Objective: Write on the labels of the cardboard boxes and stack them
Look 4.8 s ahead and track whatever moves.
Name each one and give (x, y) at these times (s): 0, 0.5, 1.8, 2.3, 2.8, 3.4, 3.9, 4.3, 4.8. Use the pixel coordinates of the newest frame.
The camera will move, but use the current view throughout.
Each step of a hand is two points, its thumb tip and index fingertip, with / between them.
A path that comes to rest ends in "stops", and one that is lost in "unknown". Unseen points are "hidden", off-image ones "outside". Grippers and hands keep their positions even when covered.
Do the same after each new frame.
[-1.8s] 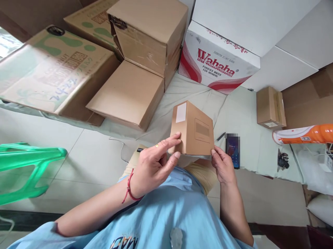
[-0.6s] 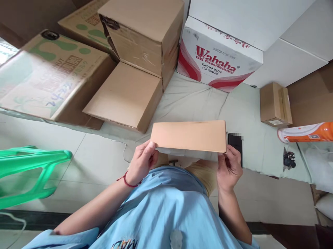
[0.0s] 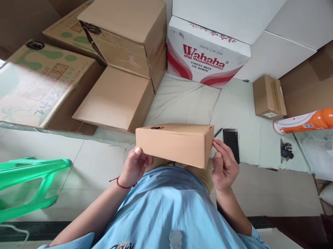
small flat brown box with printed text and round black mark: (176, 144) (192, 149) (184, 136) (185, 136) (192, 126) stops
pen with black tip: (218, 132) hidden (216, 135) (221, 125) (203, 128) (199, 132) stops
left hand: (141, 146)/(148, 154) (166, 174)/(173, 150) (169, 155)/(161, 131) (169, 154)/(168, 132) (180, 148)/(176, 129) (181, 148)/(174, 129) stops
right hand: (217, 153)/(211, 143) (218, 148)/(211, 147) (220, 137)/(214, 133) (228, 127)/(227, 127) (192, 130)/(191, 131) (189, 131)/(188, 135) (190, 134)/(189, 137) (185, 134)/(183, 135) (185, 132)/(184, 133)

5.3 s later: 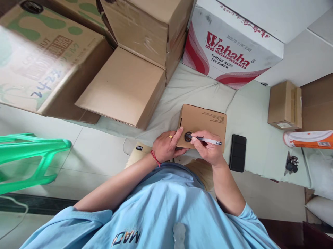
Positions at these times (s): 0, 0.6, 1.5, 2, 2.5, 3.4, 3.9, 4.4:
pen with black tip: (207, 140) (207, 141) (208, 142) (207, 141) (209, 142) (220, 143) (225, 143) (225, 143)
right hand: (193, 138)/(191, 139) (192, 138)/(190, 140) (194, 140)/(193, 145) (193, 140)/(192, 143) (197, 140)/(196, 144) (222, 152)/(223, 139) (227, 155)/(243, 155) (229, 158)/(245, 159)

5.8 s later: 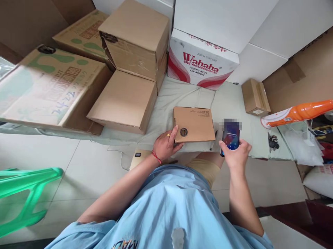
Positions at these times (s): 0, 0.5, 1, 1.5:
black smartphone: (231, 137) (226, 139) (223, 136) (224, 134)
left hand: (183, 142)/(178, 125) (183, 142)/(178, 125) (181, 143)/(177, 126) (170, 143)/(167, 124)
right hand: (219, 143)/(235, 140) (218, 144)/(231, 142) (219, 130)/(216, 130) (205, 128)/(205, 129)

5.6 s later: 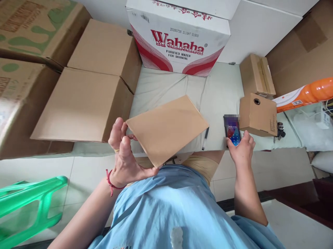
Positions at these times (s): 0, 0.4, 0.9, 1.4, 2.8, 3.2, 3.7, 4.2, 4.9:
plain taped cardboard box with black-marked corner: (166, 130) (175, 124) (177, 123) (182, 122) (162, 127) (162, 125) (173, 137) (182, 126) (179, 124)
left hand: (161, 170)/(129, 129) (153, 154)/(127, 125) (145, 150)/(151, 137) (149, 155)/(145, 138) (122, 144)/(125, 147) (117, 142)/(122, 146) (115, 152)/(128, 148) (141, 162)/(147, 146) (137, 171)/(141, 146)
right hand: (227, 137)/(243, 130) (214, 135)/(213, 131) (209, 129)/(205, 128) (218, 128)/(214, 128) (193, 158)/(193, 145) (193, 157)/(193, 144) (208, 143)/(209, 126) (216, 135)/(210, 128) (213, 140)/(213, 135)

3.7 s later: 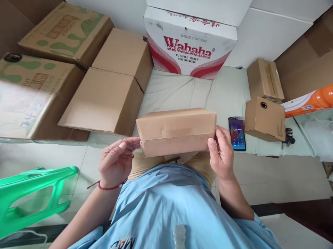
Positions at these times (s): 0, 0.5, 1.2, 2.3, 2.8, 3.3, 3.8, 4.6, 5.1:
plain taped cardboard box with black-marked corner: (177, 132) (186, 123) (184, 120) (179, 128) (168, 124) (191, 133) (185, 134) (180, 132) (156, 135)
left hand: (125, 142)/(135, 139) (147, 153)/(152, 139) (142, 160)/(147, 138) (148, 132)/(146, 121) (139, 132)/(134, 121) (155, 156)/(165, 145) (138, 156)/(150, 145) (150, 147)/(149, 128) (133, 143)/(137, 135)
right hand: (210, 140)/(212, 123) (219, 135)/(214, 128) (216, 139)/(216, 135) (208, 141)/(208, 130) (197, 156)/(202, 135) (224, 139)/(222, 130) (222, 135)/(222, 133) (208, 136)/(207, 135) (193, 164)/(197, 140)

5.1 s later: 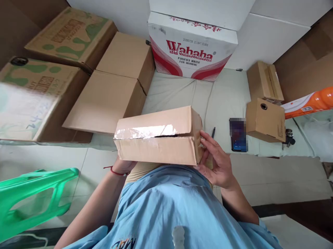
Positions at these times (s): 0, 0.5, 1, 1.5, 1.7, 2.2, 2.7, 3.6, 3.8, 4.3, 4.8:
plain taped cardboard box with black-marked corner: (159, 136) (174, 130) (195, 120) (194, 117) (191, 122) (194, 130) (194, 134) (192, 132) (188, 123) (187, 117) (188, 117)
pen with black tip: (213, 133) hidden hidden hidden (225, 130) (256, 115) (248, 121) (231, 133) (218, 137) (216, 121) (216, 121)
left hand: (136, 145)/(139, 136) (136, 155)/(139, 145) (168, 162)/(166, 140) (190, 153)/(197, 136) (193, 150)/(196, 140) (202, 159)/(202, 160) (203, 167)/(204, 166) (201, 163)/(213, 153) (203, 152)/(209, 138) (205, 146)/(205, 129) (203, 147)/(203, 130)
right hand: (196, 164)/(200, 141) (209, 126)/(204, 123) (215, 136)/(211, 133) (216, 136)/(214, 137) (226, 132)/(226, 133) (234, 114)/(230, 113) (227, 117)/(222, 118) (227, 127)/(223, 121) (219, 135)/(214, 130) (229, 142)/(245, 140) (235, 145)/(249, 143)

